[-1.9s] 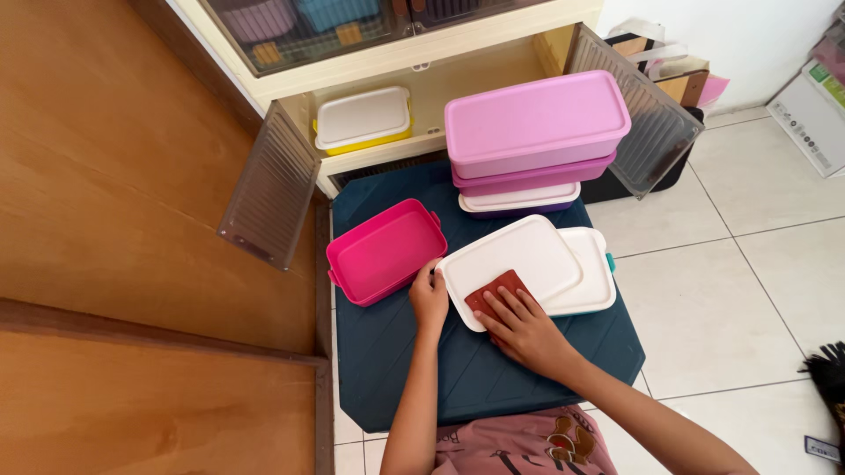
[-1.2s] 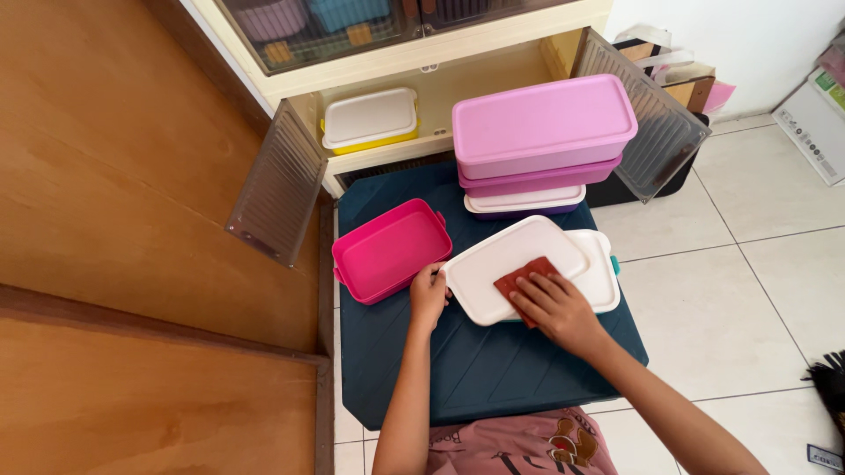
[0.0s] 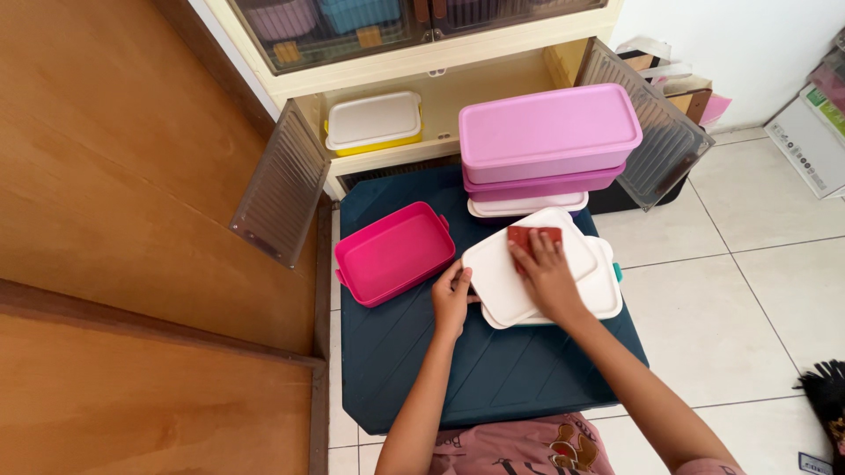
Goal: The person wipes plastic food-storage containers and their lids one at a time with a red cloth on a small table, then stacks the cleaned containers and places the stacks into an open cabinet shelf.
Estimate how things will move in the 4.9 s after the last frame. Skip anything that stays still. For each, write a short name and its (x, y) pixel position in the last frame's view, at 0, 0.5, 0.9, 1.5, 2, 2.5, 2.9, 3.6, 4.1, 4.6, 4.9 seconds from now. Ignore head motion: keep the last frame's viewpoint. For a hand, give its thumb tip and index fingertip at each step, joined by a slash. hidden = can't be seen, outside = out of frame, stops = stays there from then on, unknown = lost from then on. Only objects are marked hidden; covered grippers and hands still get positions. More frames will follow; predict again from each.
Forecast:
red cloth: (533, 247) (518, 254) (509, 259) (575, 271) (566, 266) (518, 251) (574, 252) (583, 273) (589, 271) stops
white plastic lid: (528, 267) (529, 270) (531, 271) (526, 273) (526, 273) (530, 276) (516, 274) (458, 267) (410, 257) (400, 242) (399, 243)
left hand: (469, 268)/(469, 257) (469, 272)/(465, 264) (472, 275)/(460, 267) (466, 272)/(461, 273) (466, 272)/(461, 275) (469, 274)/(462, 274) (464, 271)/(462, 272) (397, 278)/(401, 279) (339, 270)/(346, 267) (337, 247)/(337, 245) (338, 247)/(339, 247)
right hand: (520, 269)/(512, 239) (508, 285)/(499, 254) (504, 297)/(493, 267) (565, 297)/(558, 266) (552, 291)/(549, 258) (512, 284)/(500, 250) (566, 277)/(563, 244) (561, 302)/(574, 262) (470, 245)/(470, 219) (455, 238)/(457, 219) (452, 237)/(456, 217)

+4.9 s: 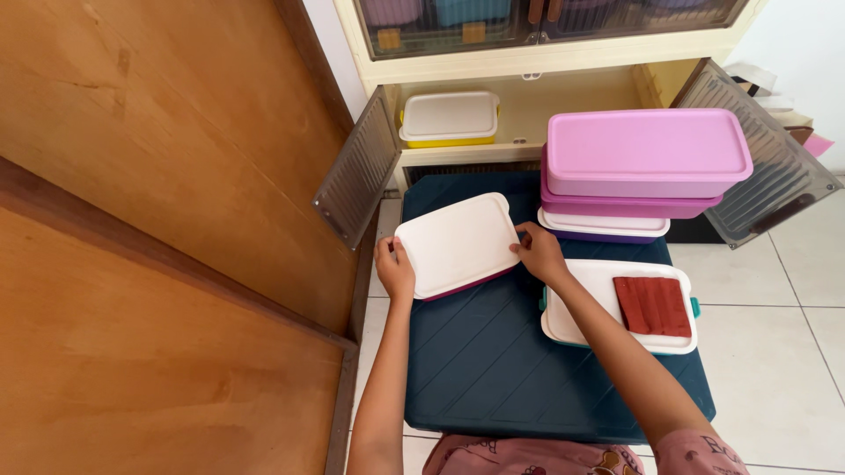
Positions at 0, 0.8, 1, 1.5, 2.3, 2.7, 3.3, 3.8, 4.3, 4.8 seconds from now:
white plastic lid: (457, 244) (459, 249) (458, 246) (458, 243) (461, 251) (466, 260) (471, 274) (472, 279) (485, 279) (487, 280)
hot pink plastic container: (462, 268) (462, 266) (459, 262) (459, 258) (455, 241) (458, 243) (462, 253) (463, 258) (480, 261) (481, 262)
left hand: (396, 239)/(396, 239) (401, 241)/(389, 232) (420, 247)/(397, 233) (411, 248)/(390, 234) (403, 250)/(397, 240) (404, 258)/(400, 238) (421, 276)/(408, 246) (436, 283)/(420, 248) (460, 291)/(439, 249) (464, 293)/(442, 250)
right hand: (511, 247)/(517, 228) (509, 263)/(513, 221) (490, 268)/(512, 215) (492, 229)/(512, 208) (510, 195)/(500, 200) (515, 210)/(498, 208) (493, 257)/(485, 214) (491, 269)/(487, 231) (465, 291)/(463, 243) (468, 292)/(467, 242)

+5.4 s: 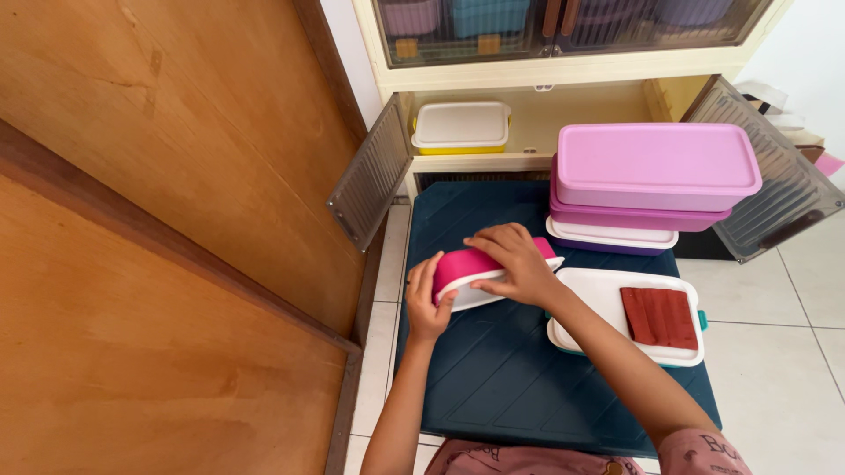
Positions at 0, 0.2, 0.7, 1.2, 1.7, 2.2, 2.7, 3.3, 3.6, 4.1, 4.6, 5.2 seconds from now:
white plastic lid: (488, 286) (475, 275) (458, 261) (468, 226) (471, 162) (470, 127) (468, 119) (466, 112) (462, 106) (464, 108) (464, 108) (466, 102)
hot pink plastic container: (490, 265) (471, 256) (457, 255) (468, 237) (471, 184) (470, 145) (468, 141) (466, 137) (462, 131) (465, 131) stops
left hand: (458, 288)/(439, 254) (418, 274)/(408, 251) (387, 261)/(394, 250) (416, 236)/(397, 230) (425, 187)/(417, 188) (427, 146)/(420, 143) (427, 141)/(418, 141) (435, 149)/(418, 141) (442, 140)/(444, 119) (443, 134)/(449, 121) (443, 132)/(449, 120) (446, 131)/(452, 112)
right hand: (473, 287)/(469, 241) (490, 257)/(504, 211) (503, 253)/(515, 227) (520, 225)/(526, 219) (519, 175)/(525, 171) (517, 137)/(522, 139) (508, 127)/(516, 122) (485, 131)/(482, 117) (483, 126)/(479, 116) (483, 121)/(478, 110) (483, 121)/(479, 109) (486, 127)/(478, 106)

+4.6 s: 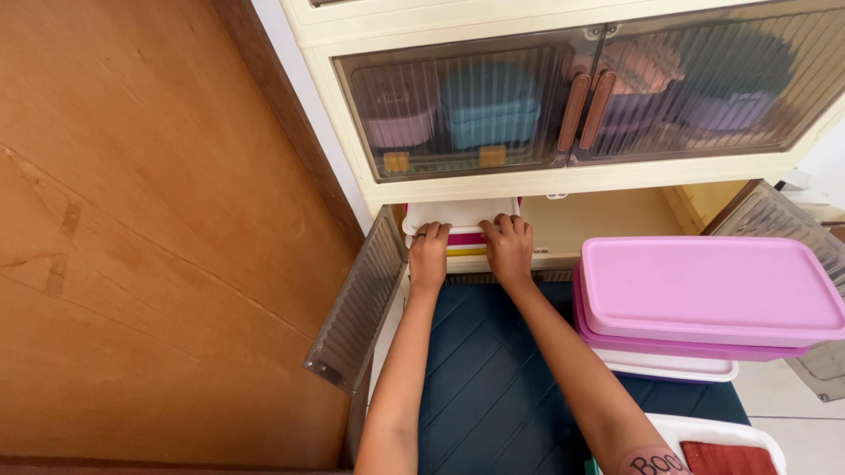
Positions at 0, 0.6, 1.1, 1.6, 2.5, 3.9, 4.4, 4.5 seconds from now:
white plastic lid: (697, 450) (697, 450) (697, 450) (697, 450) (652, 471) (567, 441) stops
teal plastic container: outside outside outside outside outside (564, 445) stops
left hand: (440, 239)/(446, 225) (444, 241)/(450, 220) (491, 307)/(490, 282) (603, 420)/(579, 371) (582, 449)/(592, 424) (483, 424)/(472, 395) stops
right hand: (485, 231)/(480, 219) (491, 242)/(480, 220) (505, 325)/(495, 296) (621, 443)/(622, 404) outside/(735, 457) outside/(511, 462) outside/(513, 458) outside/(515, 459)

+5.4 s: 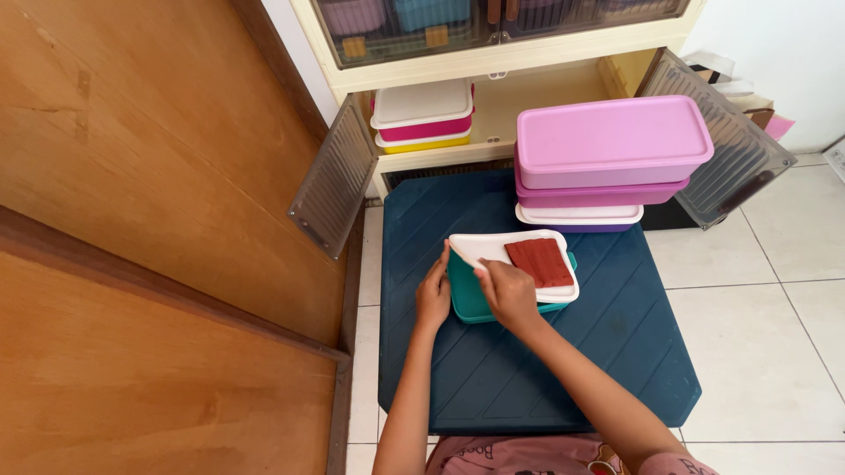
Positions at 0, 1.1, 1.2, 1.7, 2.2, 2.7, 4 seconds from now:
red cloth: (539, 263) (528, 261) (517, 264) (508, 274) (526, 243) (556, 225) (530, 262)
white plastic lid: (515, 265) (511, 270) (512, 271) (510, 264) (517, 233) (522, 203) (521, 254)
right hand: (476, 268)/(482, 261) (523, 287)/(503, 270) (506, 297)/(498, 276) (491, 305)/(490, 286) (521, 266)/(521, 250) (545, 235)/(546, 223) (508, 280)/(509, 265)

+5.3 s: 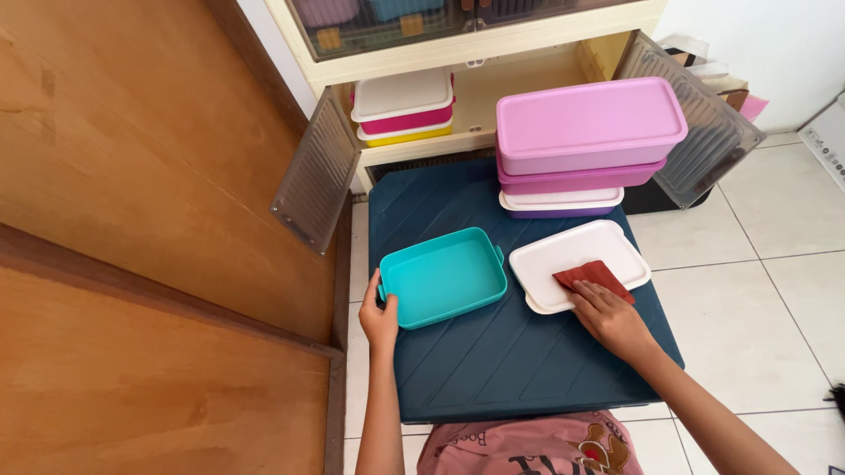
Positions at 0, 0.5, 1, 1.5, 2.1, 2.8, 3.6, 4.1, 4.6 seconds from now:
red cloth: (593, 284) (508, 248) (438, 276) (420, 284) (445, 283) (459, 251) (463, 228) (421, 250) (473, 270)
left hand: (390, 295)/(376, 269) (388, 285)/(377, 262) (389, 270)/(381, 250) (387, 277)/(386, 252) (382, 274)/(384, 252) (385, 276)/(384, 254) (388, 277)/(389, 254) (389, 278)/(391, 255) (387, 273)/(381, 256)
right hand: (574, 310)/(574, 293) (533, 278)/(504, 255) (447, 296)/(426, 273) (426, 296)/(405, 285) (453, 288)/(431, 282) (459, 255)/(450, 239) (453, 250)/(449, 246) (417, 268)/(407, 264) (486, 280)/(466, 273)

